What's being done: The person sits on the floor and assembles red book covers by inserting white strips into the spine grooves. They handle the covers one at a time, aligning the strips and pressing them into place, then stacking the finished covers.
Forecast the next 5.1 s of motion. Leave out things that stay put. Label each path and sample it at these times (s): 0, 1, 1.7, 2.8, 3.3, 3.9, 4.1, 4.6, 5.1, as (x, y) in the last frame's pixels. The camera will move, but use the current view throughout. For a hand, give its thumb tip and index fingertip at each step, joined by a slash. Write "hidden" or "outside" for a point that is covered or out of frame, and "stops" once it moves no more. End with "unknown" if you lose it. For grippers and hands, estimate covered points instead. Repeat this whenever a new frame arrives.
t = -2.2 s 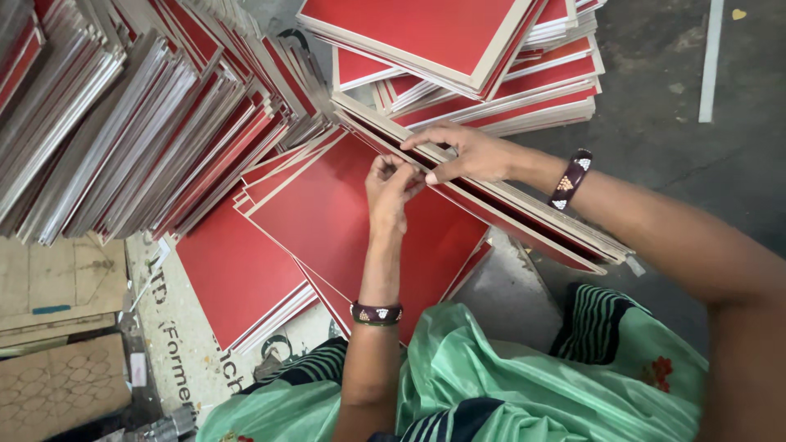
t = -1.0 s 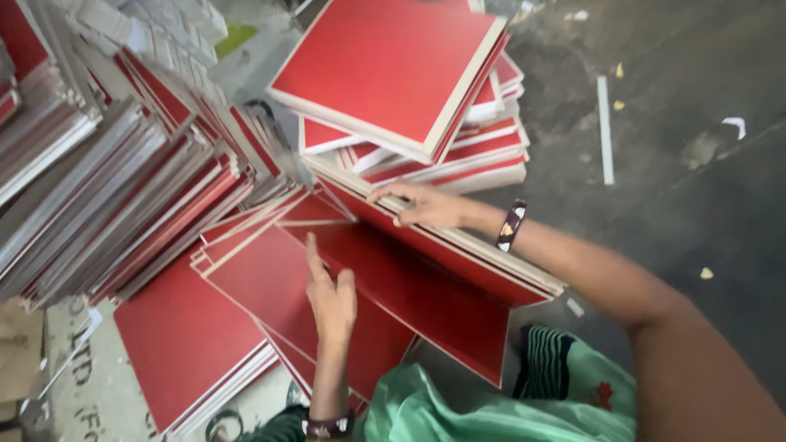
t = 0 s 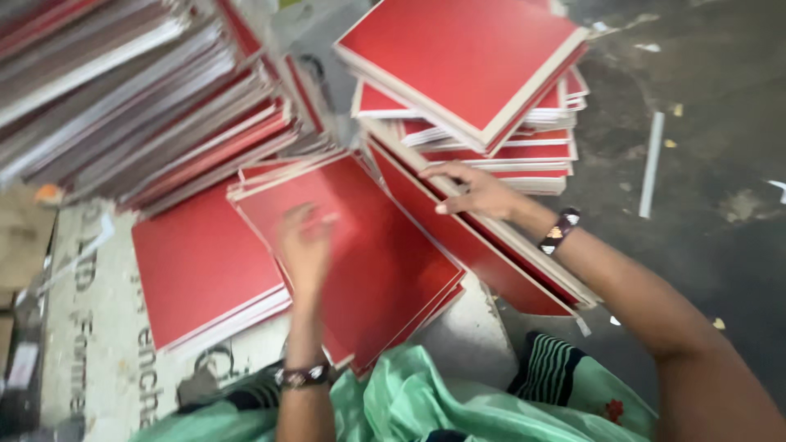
red cover sheet: hidden (465, 242) (415, 281) (312, 229) hidden hidden hidden hidden hidden
red cover sheet: hidden hidden hidden (419, 266) (330, 221) stops
red cover sheet: hidden hidden hidden hidden hidden hidden (429, 264) (395, 275) (417, 249)
left hand: (329, 222)/(314, 212) (421, 205)/(415, 203) (365, 246)/(334, 221) (378, 233)/(366, 212) (271, 228)/(240, 205) (420, 189)/(411, 192) (383, 220)/(369, 205) (336, 241)/(308, 200) (379, 195)/(361, 174)
right hand: (439, 212)/(424, 177) (439, 214)/(424, 180) (454, 197)/(431, 173) (436, 195)/(422, 169) (443, 182)/(427, 165) (439, 190)/(423, 167) (448, 182)/(432, 158) (446, 183)/(429, 160) (437, 196)/(426, 188)

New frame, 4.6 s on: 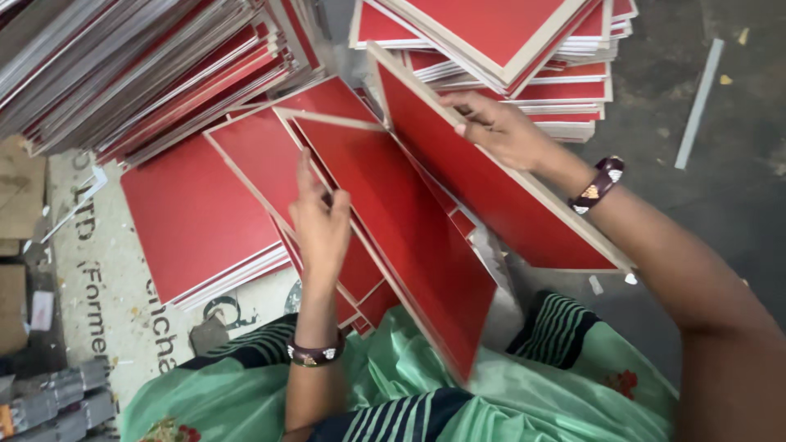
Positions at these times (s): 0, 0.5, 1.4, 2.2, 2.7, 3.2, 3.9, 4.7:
red cover sheet: (399, 233) (424, 207) (295, 195) hidden hidden hidden hidden hidden
red cover sheet: hidden hidden (462, 191) (367, 221) (344, 167) (344, 167) (344, 167) hidden
red cover sheet: hidden hidden hidden hidden hidden hidden (424, 231) (346, 200)
left hand: (336, 197)/(302, 151) (381, 145)/(361, 121) (202, 202)/(157, 168) (295, 189)/(289, 189) (391, 166)/(374, 145) (432, 139)/(423, 134) (365, 190)/(334, 159) (253, 177)/(209, 152)
right hand: (459, 131)/(439, 103) (448, 147)/(435, 137) (462, 152)/(443, 123) (444, 141)/(424, 118) (449, 128)/(436, 103) (448, 132)/(431, 117) (461, 131)/(444, 109) (453, 123)/(441, 110)

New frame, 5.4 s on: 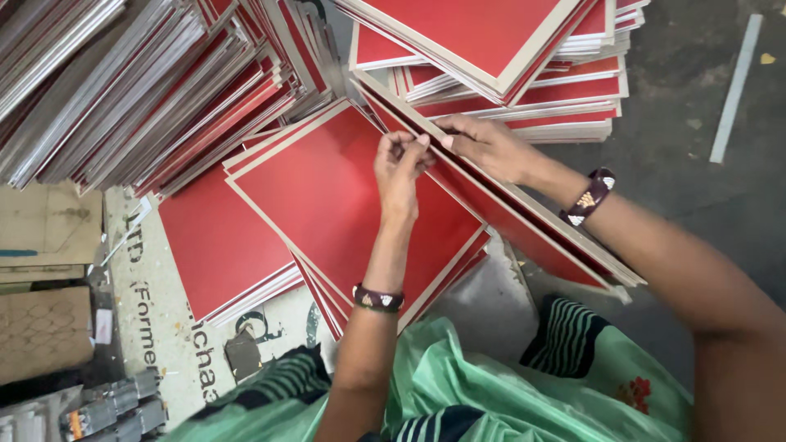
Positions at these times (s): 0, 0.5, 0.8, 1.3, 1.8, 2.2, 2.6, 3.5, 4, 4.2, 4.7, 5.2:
bundle of red covers: (489, 190) (497, 188) (502, 183) (489, 187) (486, 196) (492, 187) (479, 185) (456, 180) (451, 191) (471, 201) (498, 194) (501, 183)
red cover sheet: (479, 203) (428, 234) (379, 244) (302, 230) (302, 230) (302, 230) (302, 230) hidden hidden hidden hidden hidden
red cover sheet: hidden hidden hidden hidden hidden (451, 231) (425, 242) (358, 219) (358, 219) (358, 219) (358, 219) hidden
red cover sheet: hidden hidden hidden hidden hidden hidden hidden hidden hidden hidden (445, 238) (377, 228)
left hand: (421, 139)/(412, 139) (350, 231)/(347, 208) (312, 260)/(294, 229) (361, 186)/(349, 172) (431, 146)/(430, 150) (391, 190)/(377, 176) (367, 217)/(331, 186) (355, 172)/(335, 149) (406, 156)/(399, 152) (423, 158)/(416, 151) (396, 208)/(365, 184) (320, 202)/(304, 188)
right hand: (445, 140)/(431, 128) (455, 138)/(439, 123) (465, 130)/(451, 118) (452, 134)/(438, 124) (445, 148)/(429, 139) (457, 138)/(447, 127) (445, 143)/(434, 128) (421, 146)/(413, 132) (418, 157)/(409, 150) (434, 160)/(424, 158) (472, 138)/(457, 132) (479, 128)/(463, 125)

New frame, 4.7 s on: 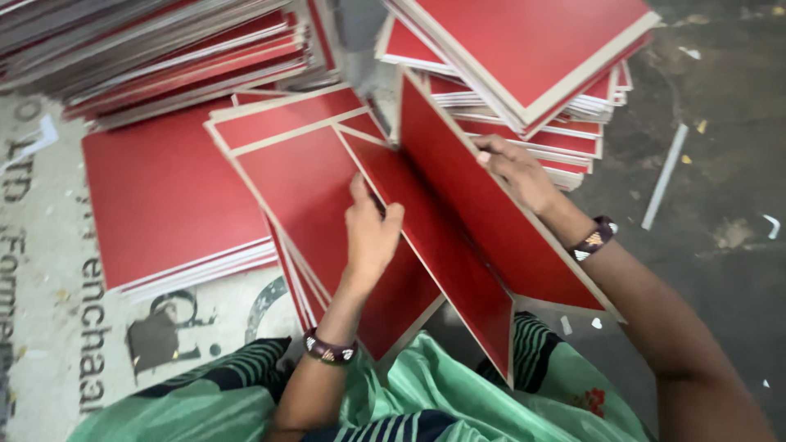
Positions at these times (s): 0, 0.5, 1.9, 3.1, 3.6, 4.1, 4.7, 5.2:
red cover sheet: (436, 246) (367, 222) (317, 183) hidden hidden hidden hidden hidden
red cover sheet: hidden hidden (444, 240) (345, 199) (345, 199) (345, 199) hidden hidden
red cover sheet: hidden hidden hidden hidden (473, 224) (420, 250) (338, 217) (358, 216)
left hand: (391, 206)/(362, 174) (309, 182)/(295, 162) (398, 181)/(368, 150) (446, 150)/(440, 149) (433, 154)/(412, 146) (375, 211)/(344, 160) (263, 191)/(255, 171) (441, 147)/(434, 148)
right hand: (482, 157)/(465, 148) (490, 150)/(472, 144) (483, 150)/(469, 140) (468, 160)/(453, 150) (454, 174)/(441, 159) (469, 160)/(456, 152) (477, 151)/(461, 142) (466, 165)/(446, 148)

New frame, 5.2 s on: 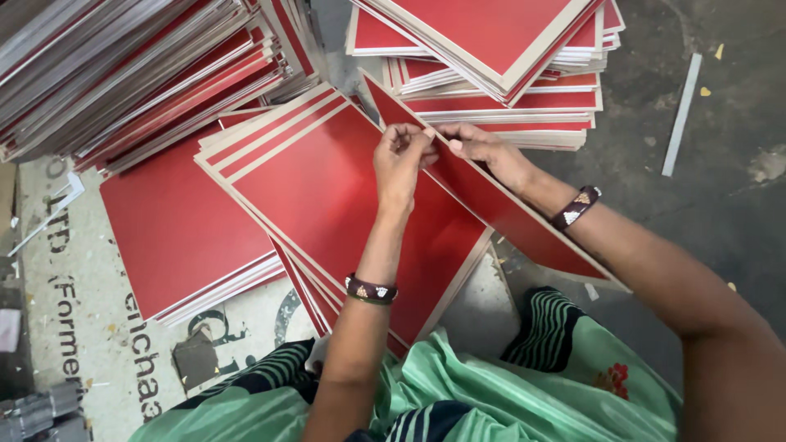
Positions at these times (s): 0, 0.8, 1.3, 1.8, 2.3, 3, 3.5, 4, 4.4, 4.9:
bundle of red covers: (491, 194) (486, 198) (486, 201) (380, 221) (370, 231) (393, 210) (391, 122) (399, 124) (406, 129) (501, 178)
red cover sheet: hidden (476, 204) (424, 249) (358, 215) hidden hidden hidden hidden hidden hidden
left hand: (427, 130)/(421, 133) (418, 144)/(410, 146) (359, 208)/(324, 182) (284, 196)/(254, 170) (290, 223)/(303, 225) (369, 194)/(355, 185) (399, 126)/(391, 128) (312, 94)/(293, 93) (272, 40)/(264, 26) (373, 136)/(347, 108)
right hand: (453, 144)/(432, 131) (445, 148)/(431, 144) (466, 178)/(454, 140) (414, 184)/(407, 150) (353, 251)/(341, 205) (421, 187)/(393, 142) (432, 165)/(451, 94) (448, 170)/(469, 100) (447, 179)/(466, 121) (574, 211)/(591, 153)

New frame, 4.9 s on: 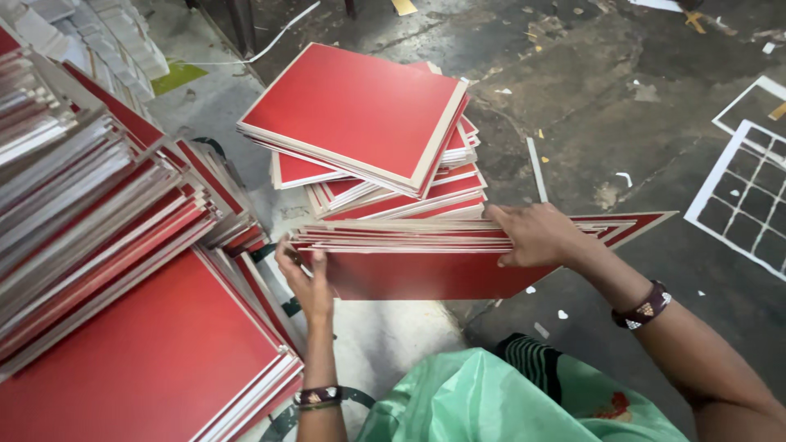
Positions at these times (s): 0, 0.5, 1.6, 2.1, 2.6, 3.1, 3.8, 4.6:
bundle of red covers: (436, 255) (449, 254) (444, 257) (451, 260) (451, 273) (466, 249) (329, 372) (147, 394)
left hand: (317, 250)/(283, 234) (303, 244)/(327, 206) (346, 266)/(312, 224) (357, 271)/(341, 243) (347, 275)/(326, 249) (358, 246)/(339, 225) (171, 413)/outside (57, 433)/outside
right hand: (501, 266)/(494, 219) (492, 267)/(486, 210) (618, 216)/(545, 216) (628, 249)/(590, 210) (531, 290)/(531, 271) (542, 262)/(544, 241) (415, 271)/(414, 279) (288, 318)/(297, 284)

